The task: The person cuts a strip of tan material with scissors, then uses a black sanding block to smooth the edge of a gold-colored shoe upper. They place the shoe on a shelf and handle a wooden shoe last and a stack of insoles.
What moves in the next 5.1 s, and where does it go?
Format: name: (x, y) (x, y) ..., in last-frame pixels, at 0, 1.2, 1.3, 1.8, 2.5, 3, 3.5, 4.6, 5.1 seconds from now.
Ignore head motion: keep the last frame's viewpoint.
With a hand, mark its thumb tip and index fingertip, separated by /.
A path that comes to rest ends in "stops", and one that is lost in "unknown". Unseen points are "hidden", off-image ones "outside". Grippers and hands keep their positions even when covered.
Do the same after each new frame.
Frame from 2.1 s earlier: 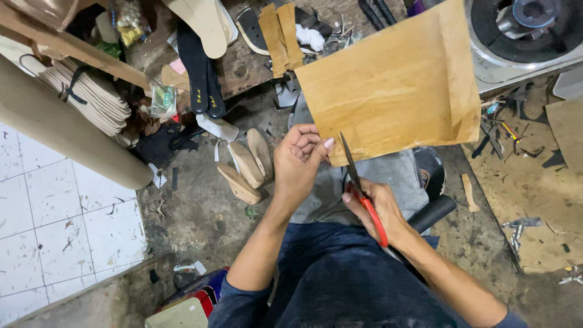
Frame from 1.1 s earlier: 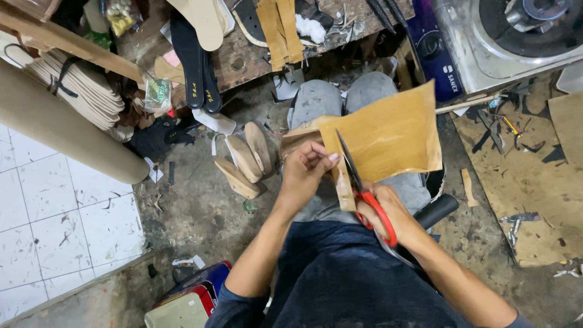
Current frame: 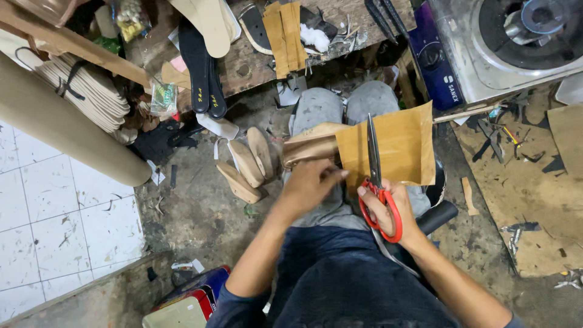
red-handled scissors: (376, 187) (365, 192) (366, 193) (366, 196) (360, 189) (372, 184) (360, 201) (362, 197) (365, 194)
tan sheet of material: (388, 150) (394, 122) (384, 123) (393, 151) (384, 157) (384, 157) (351, 89) (371, 140) (365, 161)
tan strip: hidden hidden hidden (348, 178) (289, 61) (288, 42) hidden hidden hidden
left hand: (342, 168)/(334, 173) (344, 160)/(344, 154) (345, 161)/(345, 154) (341, 165)/(337, 166) (269, 48)/(275, 62) (348, 175)/(341, 175) (313, 130)/(307, 120) (334, 146)/(330, 147) (335, 156)/(337, 154)
right hand: (360, 191)/(367, 204) (349, 193)/(354, 205) (350, 193)/(355, 206) (361, 199)/(355, 198) (347, 195)/(356, 207) (357, 190)/(364, 200) (341, 202)/(352, 200) (356, 208)/(358, 210) (354, 195)/(356, 208)

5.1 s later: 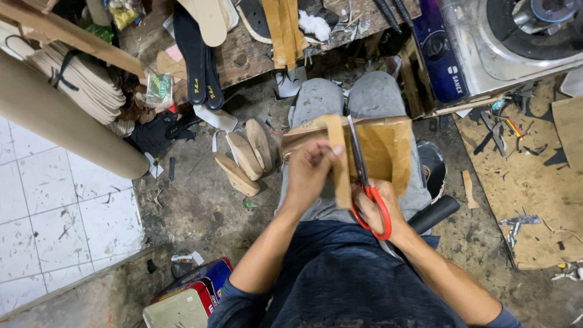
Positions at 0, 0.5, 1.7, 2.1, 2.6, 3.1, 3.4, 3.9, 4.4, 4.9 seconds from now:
red-handled scissors: (365, 187) (365, 174) (364, 191) (369, 183) (374, 179) (374, 178) (375, 175) (377, 170) (369, 183) (370, 184)
tan sheet of material: (381, 153) (381, 153) (349, 63) (371, 84) (382, 111) (389, 139) (382, 141) (382, 141) (314, 70) (354, 90)
tan strip: (339, 161) (288, 34) hidden hidden hidden hidden hidden hidden hidden hidden
tan strip: hidden hidden hidden hidden (355, 139) (358, 161) (343, 137) (286, 32) hidden hidden
left hand: (335, 148)/(337, 146) (307, 106)/(299, 120) (318, 109)/(313, 97) (337, 124)/(335, 112) (351, 141)/(349, 131) (357, 147)/(354, 148) (341, 124)/(342, 119) (331, 143)/(324, 152) (316, 114)/(315, 108) (338, 129)/(340, 124)
right hand: (355, 188)/(356, 201) (353, 178)/(363, 191) (347, 192)/(358, 190) (352, 182)/(362, 197) (357, 179)/(361, 191) (369, 180)/(365, 186) (363, 179)/(366, 191) (362, 173)/(368, 185) (354, 188)/(363, 191) (353, 183)/(363, 193)

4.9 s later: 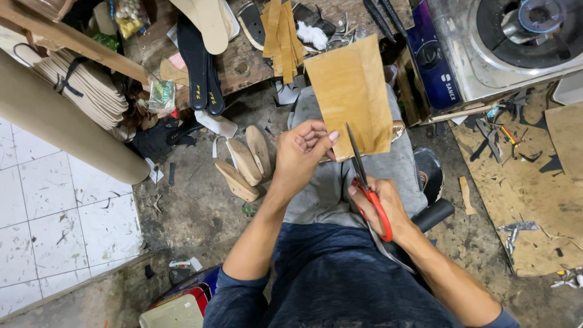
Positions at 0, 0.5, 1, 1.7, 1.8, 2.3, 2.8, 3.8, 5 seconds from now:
red-handled scissors: (367, 190) (371, 183) (371, 186) (372, 178) (376, 177) (379, 183) (369, 189) (365, 191) (383, 174)
tan sheet of material: (351, 98) (363, 121) (377, 146) (373, 146) (373, 146) (332, 101) (343, 94) (344, 127) (356, 162)
tan strip: hidden hidden (354, 168) (290, 41) (290, 41) hidden hidden hidden hidden
tan strip: hidden hidden hidden hidden hidden hidden hidden (333, 140) (288, 41)
left hand: (336, 135)/(338, 131) (350, 151)/(352, 148) (352, 153)/(349, 157) (277, 52)/(273, 50) (308, 111)/(310, 113) (329, 134)/(328, 127) (333, 130)/(334, 119) (333, 131)/(331, 130) (333, 159)/(325, 165)
right hand: (351, 189)/(361, 199) (355, 183)/(362, 198) (367, 191)/(361, 186) (359, 181)/(366, 193) (360, 180)/(366, 192) (363, 186)/(369, 194) (353, 190)/(361, 188) (354, 195)/(362, 204) (369, 176)/(375, 187)

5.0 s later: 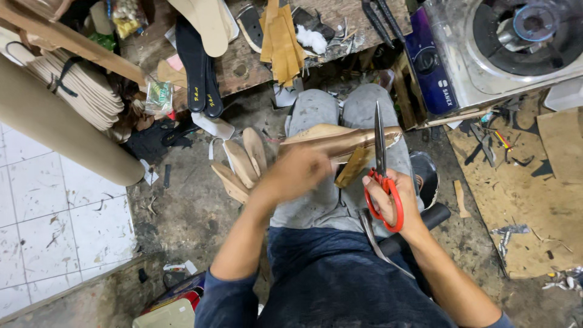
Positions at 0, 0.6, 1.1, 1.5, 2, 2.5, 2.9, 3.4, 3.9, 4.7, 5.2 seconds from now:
red-handled scissors: (381, 178) (365, 31) (351, 6) stops
gold shoe on a wooden last: (339, 144) (339, 144) (339, 156) (336, 155) (345, 133) (352, 115) (355, 114) (348, 114) (351, 110) (340, 110) (347, 105)
black-handled cobbler's hammer: (426, 221) (426, 221) (426, 221) (426, 221) (426, 221) (426, 221) (426, 221) (426, 221) (426, 221) (426, 221) (404, 244)
tan strip: hidden hidden (294, 59) (298, 62) outside outside outside (582, 8) (387, 78) (334, 112) (341, 111)
left hand: (330, 161)/(322, 167) (339, 186)/(338, 181) (300, 184)/(283, 158) (312, 180)/(294, 159) (312, 145)/(300, 132) (311, 119)/(304, 109) (313, 119)/(306, 110) (307, 116)/(300, 107) (300, 105)/(303, 97) (314, 110)/(303, 98) (315, 109)/(303, 96)
right hand: (366, 179)/(371, 189) (368, 50)/(380, 32) (340, 20)/(332, 10) (302, 58)/(290, 60) (371, 22)/outside outside outside outside (414, 87)/(412, 72) (347, 113)/(345, 99) (431, 245)/(405, 215)

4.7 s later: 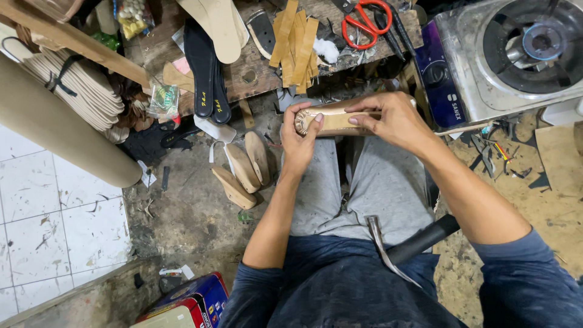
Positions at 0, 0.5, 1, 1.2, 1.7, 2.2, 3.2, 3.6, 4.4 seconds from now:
gold shoe on a wooden last: (346, 118) (354, 114) (362, 109) (359, 109) (358, 107) (356, 105) (362, 104) (361, 104) (355, 102)
black-handled cobbler's hammer: (417, 243) (406, 253) (377, 142) (409, 145) (412, 136) (422, 135) (352, 131) (366, 145) (378, 125)
tan strip: (339, 119) (345, 118) (339, 116) (349, 114) (347, 112) (346, 110) (366, 105) (334, 108) (334, 106)
left hand: (319, 117)/(308, 104) (320, 115)/(309, 103) (325, 110)/(315, 98) (324, 108)/(313, 97) (322, 108)/(312, 95) (315, 105)/(309, 92) (297, 102)/(313, 95) (297, 100)/(312, 94) (313, 99)/(310, 91)
right hand: (353, 122)/(351, 107) (430, 253)/(405, 223) (370, 154)/(376, 146) (378, 148)/(386, 144) (394, 147)/(404, 138) (405, 142)/(412, 139) (342, 145)/(348, 131) (344, 141)/(351, 128) (366, 136)/(377, 131)

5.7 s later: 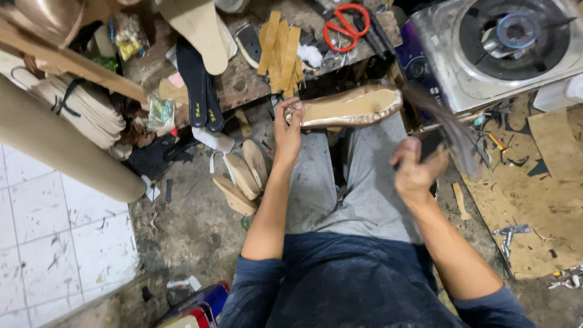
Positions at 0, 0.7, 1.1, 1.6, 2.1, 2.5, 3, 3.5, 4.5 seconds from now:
gold shoe on a wooden last: (343, 107) (339, 106) (337, 120) (347, 127) (339, 151) (317, 166) (332, 156) (317, 159) (352, 157)
black-handled cobbler's hammer: (432, 138) (406, 125) (405, 242) (410, 252) stops
tan strip: (333, 110) (328, 109) hidden hidden hidden hidden hidden hidden (367, 183)
left hand: (299, 107)/(297, 100) (292, 108)/(292, 100) (282, 121)/(284, 98) (287, 114)/(311, 109) (289, 129)/(326, 116) (281, 151)/(313, 134) (274, 153)/(279, 136) (265, 110)/(318, 95) (354, 139)/(353, 128)
right hand: (408, 133)/(407, 146) (390, 140)/(400, 136) (414, 214)/(421, 218) (384, 154)/(407, 118) (360, 165)/(363, 132) (327, 204)/(324, 133) (342, 187)/(352, 141) (331, 222)/(343, 187) (383, 180)/(344, 175)

